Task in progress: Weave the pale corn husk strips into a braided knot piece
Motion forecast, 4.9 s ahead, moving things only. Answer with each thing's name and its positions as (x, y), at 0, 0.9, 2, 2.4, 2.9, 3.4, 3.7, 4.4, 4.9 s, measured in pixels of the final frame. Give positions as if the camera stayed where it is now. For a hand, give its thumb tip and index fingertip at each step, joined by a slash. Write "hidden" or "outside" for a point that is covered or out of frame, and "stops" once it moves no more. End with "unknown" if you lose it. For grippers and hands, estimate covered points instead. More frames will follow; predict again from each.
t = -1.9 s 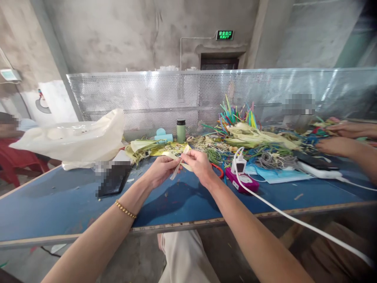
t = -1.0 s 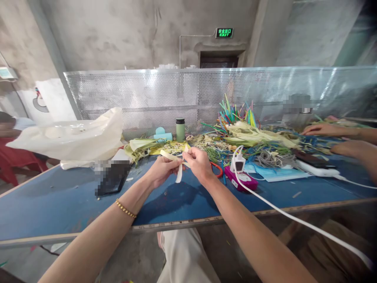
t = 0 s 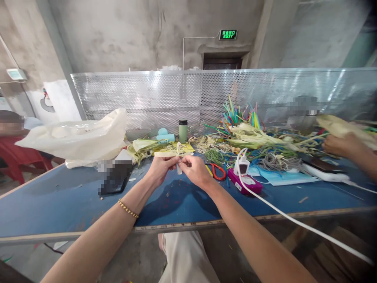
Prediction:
pale corn husk braid: (178, 157) (176, 155) (180, 157) (180, 157) (180, 157) (179, 160) (181, 162) (180, 151) (173, 152)
left hand: (182, 158)/(178, 160) (179, 155)/(175, 161) (184, 158)/(181, 162) (184, 156)/(181, 162) (182, 157)/(180, 162) (184, 160)/(184, 168) (186, 165)/(186, 168) (183, 156)/(182, 160) (177, 157)/(178, 157)
right hand: (180, 163)/(182, 168) (179, 162)/(183, 168) (184, 158)/(184, 161) (183, 157)/(182, 161) (182, 152)/(183, 157) (183, 158)/(185, 163) (183, 158)/(185, 164) (180, 149)/(181, 155) (176, 152)/(177, 155)

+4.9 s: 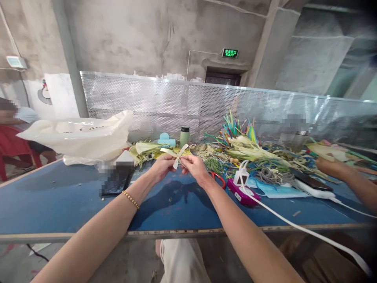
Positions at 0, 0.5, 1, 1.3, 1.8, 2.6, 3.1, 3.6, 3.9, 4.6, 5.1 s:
pale corn husk braid: (177, 157) (178, 159) (178, 162) (179, 158) (177, 159) (180, 163) (179, 161) (182, 168) (181, 166) (178, 162) (177, 165)
left hand: (182, 163)/(182, 163) (181, 163)/(180, 164) (180, 168)/(181, 168) (181, 164)/(181, 166) (180, 161)/(179, 167) (184, 166)/(182, 168) (182, 163)/(181, 168) (186, 170)/(182, 175) (183, 169)/(182, 172) (179, 167)/(180, 167) (179, 164)/(180, 168)

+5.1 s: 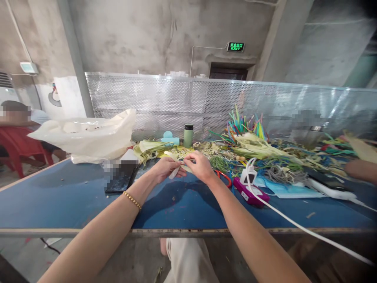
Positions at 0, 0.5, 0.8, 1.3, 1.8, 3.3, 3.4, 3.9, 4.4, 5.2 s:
left hand: (183, 162)/(184, 167) (183, 158)/(182, 159) (184, 159)/(180, 159) (186, 162)/(185, 163) (184, 160)/(183, 164) (183, 156)/(181, 161) (183, 156)/(182, 161) (189, 159)/(188, 166) (190, 163)/(188, 165) (185, 164)/(185, 168)
right hand: (186, 158)/(186, 161) (179, 165)/(182, 171) (180, 168)/(184, 171) (183, 165)/(187, 169) (183, 164)/(188, 168) (179, 166)/(183, 171) (180, 163)/(185, 170) (185, 155)/(188, 161) (186, 155)/(188, 161) (192, 151)/(192, 156)

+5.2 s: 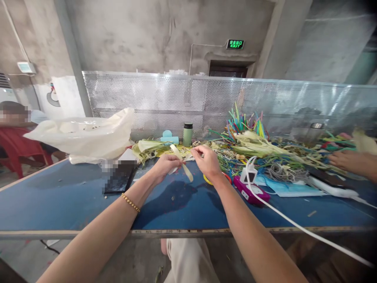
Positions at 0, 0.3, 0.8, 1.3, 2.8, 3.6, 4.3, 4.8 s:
pale corn husk braid: (183, 161) (186, 168) (180, 166) (183, 163) (180, 159) (174, 153) (174, 153) (180, 157)
left hand: (184, 164)/(184, 167) (187, 170)/(186, 175) (185, 161)/(181, 168) (183, 163)/(181, 165) (180, 156)/(179, 157) (178, 155)/(174, 155) (180, 158)/(174, 157) (182, 156)/(177, 157)
right hand: (191, 150)/(191, 155) (184, 154)/(188, 159) (183, 156)/(181, 160) (185, 156)/(181, 157) (188, 161)/(176, 158) (172, 165)/(172, 166) (172, 165)/(173, 168) (184, 156)/(186, 160)

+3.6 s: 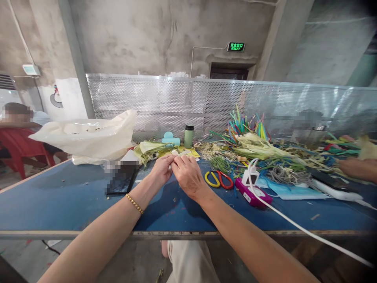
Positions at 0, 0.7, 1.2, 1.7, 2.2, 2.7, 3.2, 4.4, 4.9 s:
pale corn husk braid: (175, 154) (176, 154) (182, 158) (183, 158) (184, 159) (182, 157) (180, 159) (182, 164) (183, 164)
left hand: (179, 157)/(176, 157) (181, 159)/(175, 159) (183, 157)/(178, 158) (186, 157)/(182, 159) (187, 158)/(180, 161) (182, 156)/(175, 158) (182, 158)/(176, 159) (187, 165)/(183, 167) (189, 169)/(185, 167)
right hand: (174, 166)/(173, 167) (173, 166)/(175, 170) (185, 157)/(187, 162) (186, 156)/(189, 160) (187, 156)/(189, 161) (187, 160)/(187, 163) (187, 159)/(182, 158) (185, 161)/(186, 163) (184, 162)/(186, 165)

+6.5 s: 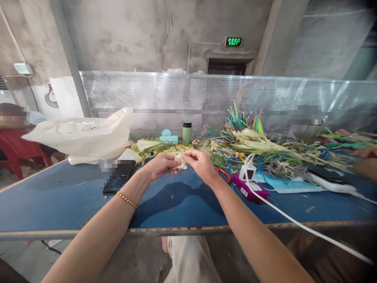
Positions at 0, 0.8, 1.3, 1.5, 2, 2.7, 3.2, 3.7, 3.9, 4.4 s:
pale corn husk braid: (180, 162) (181, 164) (180, 166) (181, 170) (180, 177) (180, 167) (180, 166) (180, 166) (180, 165) (182, 160)
left hand: (184, 165)/(183, 166) (185, 166)/(178, 169) (184, 169)/(177, 171) (183, 173)/(179, 174) (181, 180)/(179, 179) (186, 163)/(182, 168) (185, 161)/(182, 168) (186, 163)/(181, 169) (187, 162)/(179, 169) (184, 157)/(182, 163)
right hand: (182, 157)/(181, 158) (183, 160)/(184, 164) (183, 163)/(182, 160) (181, 165)/(180, 161) (178, 167)/(177, 167) (183, 153)/(184, 159) (183, 159)/(186, 165) (184, 163)/(184, 164) (184, 160)/(185, 161) (184, 154)/(185, 160)

